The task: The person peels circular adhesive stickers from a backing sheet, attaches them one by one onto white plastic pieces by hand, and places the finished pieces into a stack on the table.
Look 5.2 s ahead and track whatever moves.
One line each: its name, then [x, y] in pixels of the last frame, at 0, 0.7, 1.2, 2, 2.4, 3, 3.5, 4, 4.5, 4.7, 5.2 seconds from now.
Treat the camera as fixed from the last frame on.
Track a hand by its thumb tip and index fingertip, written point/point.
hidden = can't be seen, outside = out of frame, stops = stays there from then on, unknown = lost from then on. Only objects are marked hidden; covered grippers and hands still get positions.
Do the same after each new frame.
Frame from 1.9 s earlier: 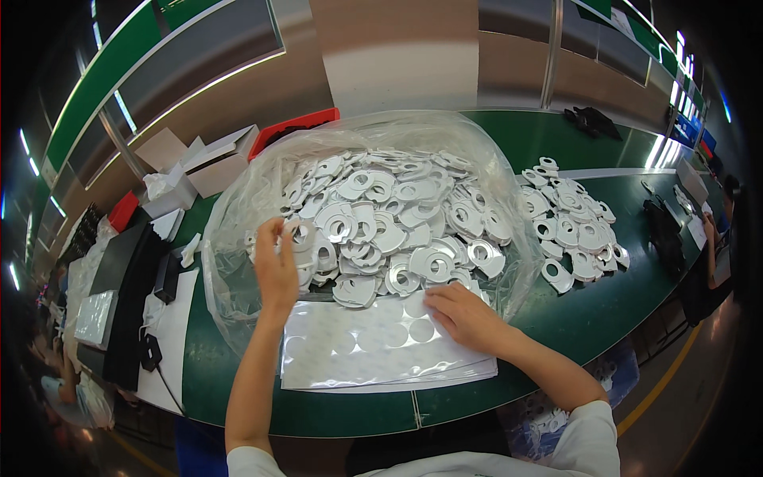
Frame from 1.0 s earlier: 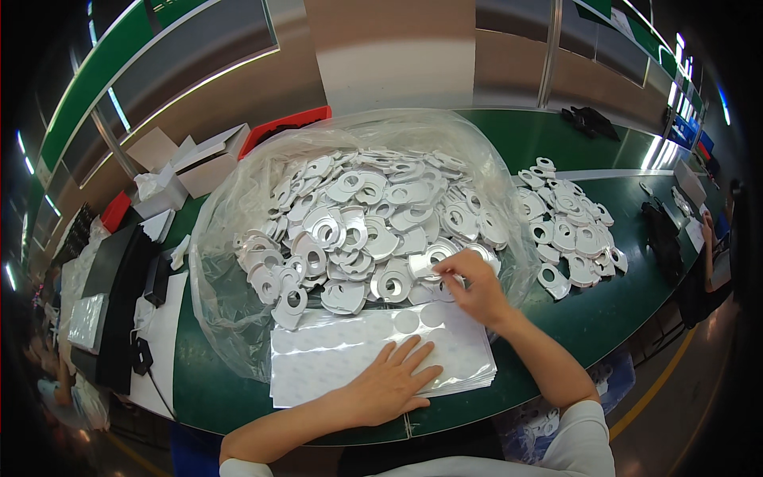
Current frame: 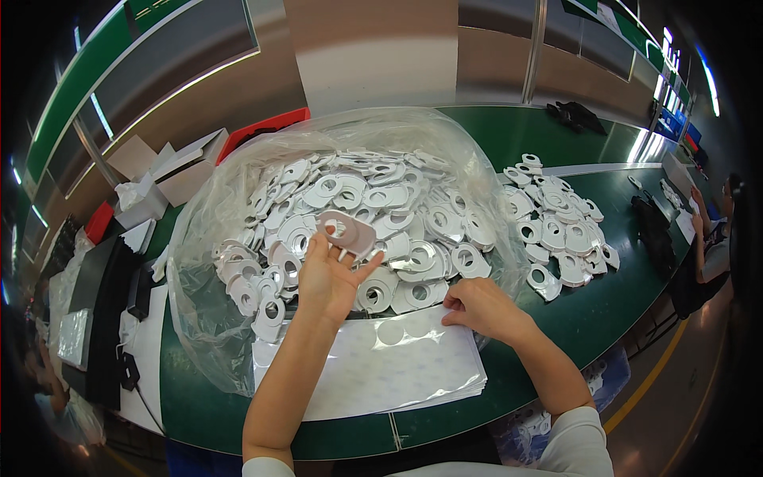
white plastic piece with round hole: [347, 233] [401, 306] [402, 306] [407, 312] [408, 311] [409, 312] [407, 311] [415, 318] [421, 326] [419, 325] [420, 311]
left hand: [321, 230]/[340, 228] [372, 284]/[413, 283] [372, 288]/[413, 284] [378, 289]/[424, 297] [379, 289]/[424, 296] [379, 289]/[424, 297] [376, 290]/[419, 297] [382, 293]/[433, 305] [389, 291]/[437, 318] [384, 287]/[432, 316] [383, 282]/[432, 305]
right hand: [448, 322]/[453, 307] [443, 323]/[451, 308] [448, 330]/[451, 326] [421, 296]/[418, 302] [420, 296]/[417, 302] [419, 298]/[418, 302] [420, 301]/[423, 284] [429, 296]/[428, 295] [421, 310]/[448, 300] [423, 320]/[447, 303] [444, 286]/[444, 285]

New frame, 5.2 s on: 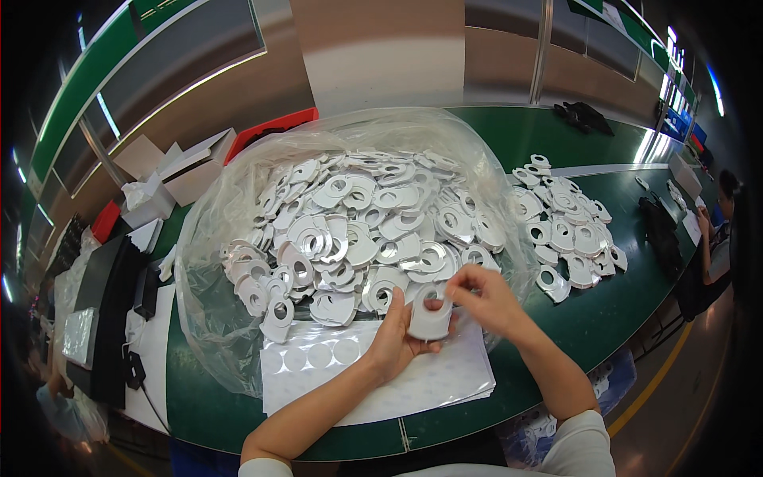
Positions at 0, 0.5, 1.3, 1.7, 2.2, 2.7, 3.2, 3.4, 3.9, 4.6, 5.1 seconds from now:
white plastic piece with round hole: [385, 289] [383, 291] [434, 324] [416, 304] [418, 314] stops
clear round sticker: hidden hidden hidden hidden [471, 315] [419, 299] [419, 302] [419, 302] [419, 303] [418, 303] hidden
left hand: [393, 283]/[442, 306] [392, 305]/[373, 291] [427, 301]/[435, 311] [384, 286]/[421, 289] [415, 297]/[432, 304] [391, 291]/[433, 298] stops
right hand: [454, 287]/[454, 287] [466, 296]/[463, 286] [464, 360]/[462, 342] [457, 359]/[458, 353] [466, 344]/[462, 331] [438, 303]/[438, 277] [435, 305]/[438, 288] [434, 305]/[438, 290] [434, 305]/[440, 292] [437, 310]/[431, 299] [443, 301]/[442, 289]

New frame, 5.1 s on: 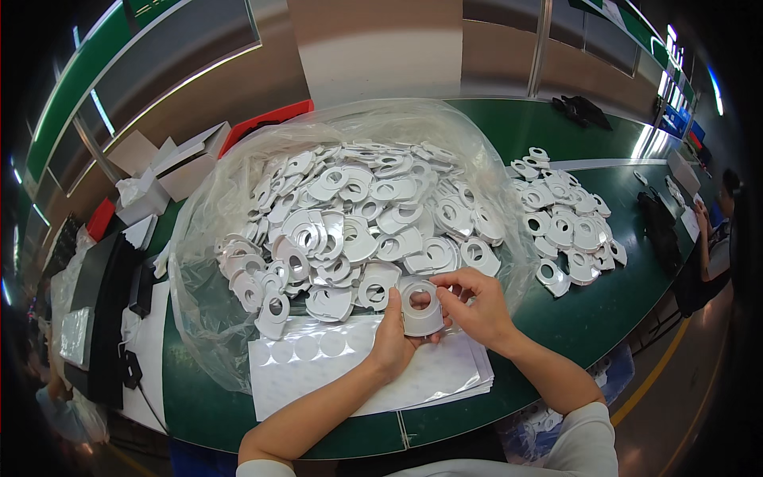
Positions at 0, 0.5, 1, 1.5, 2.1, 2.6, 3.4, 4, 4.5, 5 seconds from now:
white plastic piece with round hole: [421, 309] [432, 321] [429, 319] hidden hidden hidden hidden hidden hidden hidden
white plastic piece with round hole: hidden hidden hidden hidden [336, 249] [423, 307] stops
left hand: [388, 288]/[432, 296] [399, 290]/[450, 315] [397, 282]/[443, 311] [315, 258]/[322, 234] [340, 239]/[343, 226] [397, 285]/[442, 291] [396, 287]/[441, 296] [394, 287]/[436, 301] stops
right hand: [442, 295]/[441, 282] [436, 300]/[455, 303] [446, 306]/[456, 298] [491, 238]/[482, 232] [462, 368]/[460, 354] [458, 368]/[457, 357] [438, 291]/[437, 292] [434, 292]/[431, 299] stops

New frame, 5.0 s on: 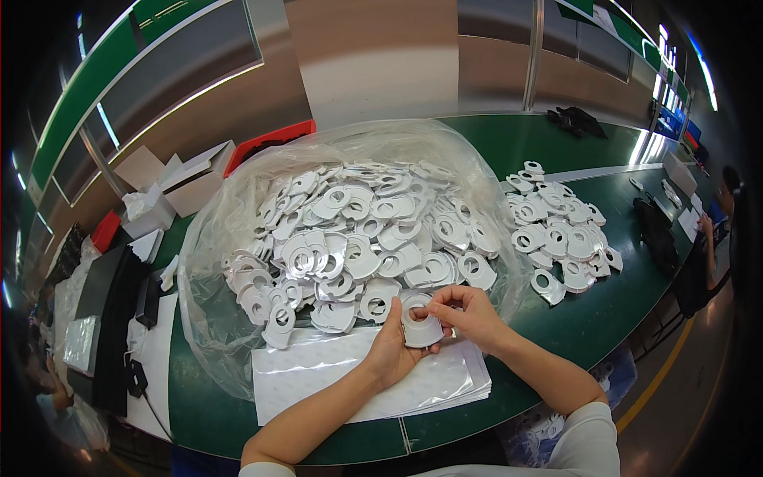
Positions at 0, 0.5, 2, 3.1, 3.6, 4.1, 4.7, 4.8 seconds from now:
white plastic piece with round hole: [421, 322] [419, 325] [483, 236] hidden hidden hidden hidden hidden
white plastic piece with round hole: hidden hidden hidden [389, 294] [411, 311] [415, 315] stops
left hand: [395, 300]/[433, 312] [419, 318]/[428, 312] [426, 304]/[425, 282] [364, 272]/[378, 282] [378, 291]/[423, 290] [386, 294]/[428, 299] [389, 295]/[428, 306] [389, 296]/[427, 306]
right hand: [430, 309]/[428, 311] [432, 305]/[431, 288] [495, 250]/[488, 245] [433, 374]/[431, 354] [432, 383]/[427, 372] [433, 309]/[438, 287] [429, 305]/[436, 294] [430, 306]/[436, 295]

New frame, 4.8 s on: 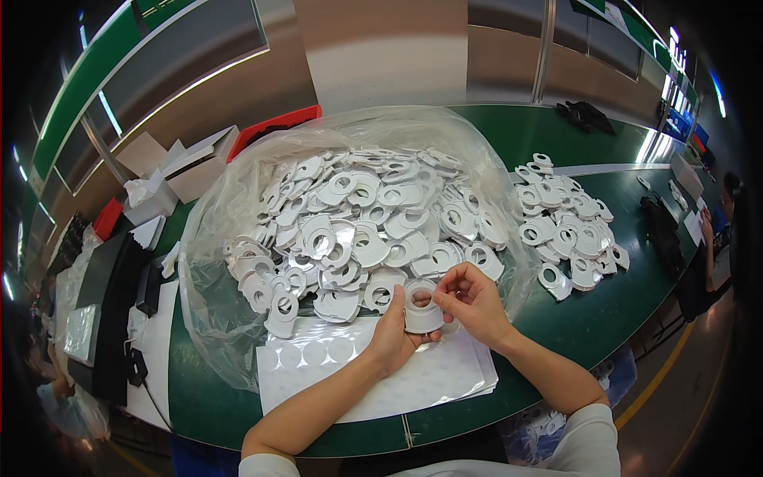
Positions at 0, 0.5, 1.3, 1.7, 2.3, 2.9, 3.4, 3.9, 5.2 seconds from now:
white plastic piece with round hole: [423, 306] [423, 306] [431, 315] [437, 324] [499, 220] hidden hidden hidden hidden
white plastic piece with round hole: [384, 289] [384, 289] [384, 289] [384, 289] [384, 289] [381, 287] [382, 288] [423, 304] [424, 310]
left hand: [395, 285]/[434, 297] [413, 290]/[434, 296] [425, 299]/[442, 294] [406, 291]/[449, 295] [422, 287]/[427, 271] [423, 314]/[428, 292] [433, 316]/[426, 293] [398, 289]/[435, 289] [397, 287]/[437, 298]
right hand: [437, 296]/[444, 285] [436, 300]/[444, 289] [447, 295]/[442, 288] [438, 307]/[458, 301] [520, 236]/[520, 230] [441, 381]/[438, 366] [437, 390]/[438, 374] [450, 384]/[452, 380] [437, 296]/[439, 300]

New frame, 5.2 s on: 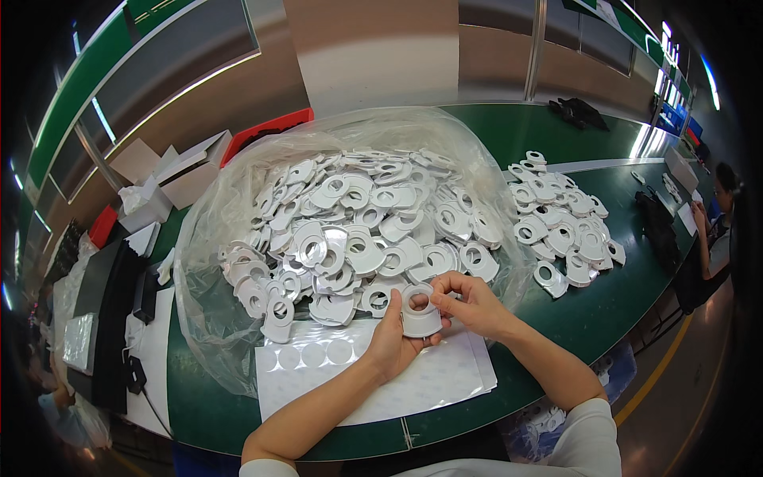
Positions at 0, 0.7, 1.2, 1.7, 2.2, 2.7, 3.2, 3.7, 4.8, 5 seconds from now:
white plastic piece with round hole: [420, 311] [419, 312] [425, 315] [436, 321] [451, 265] hidden hidden hidden hidden hidden
white plastic piece with round hole: [381, 297] [381, 297] [381, 297] [381, 297] [381, 297] [378, 294] [384, 287] [414, 293] [403, 293] [406, 292]
left hand: [392, 289]/[433, 298] [414, 298]/[430, 303] [429, 311]/[434, 305] [456, 336]/[450, 319] [442, 311]/[441, 291] [414, 315]/[417, 301] [389, 268]/[394, 276] [410, 288]/[409, 278] [377, 281]/[410, 280] [378, 281]/[412, 279]
right hand: [433, 297]/[435, 301] [431, 303]/[434, 301] [442, 295]/[436, 286] [433, 310]/[459, 301] [493, 251]/[486, 248] [433, 323]/[433, 316] [432, 348]/[439, 323] [436, 351]/[444, 322] [434, 354]/[425, 333] [418, 380]/[400, 362]

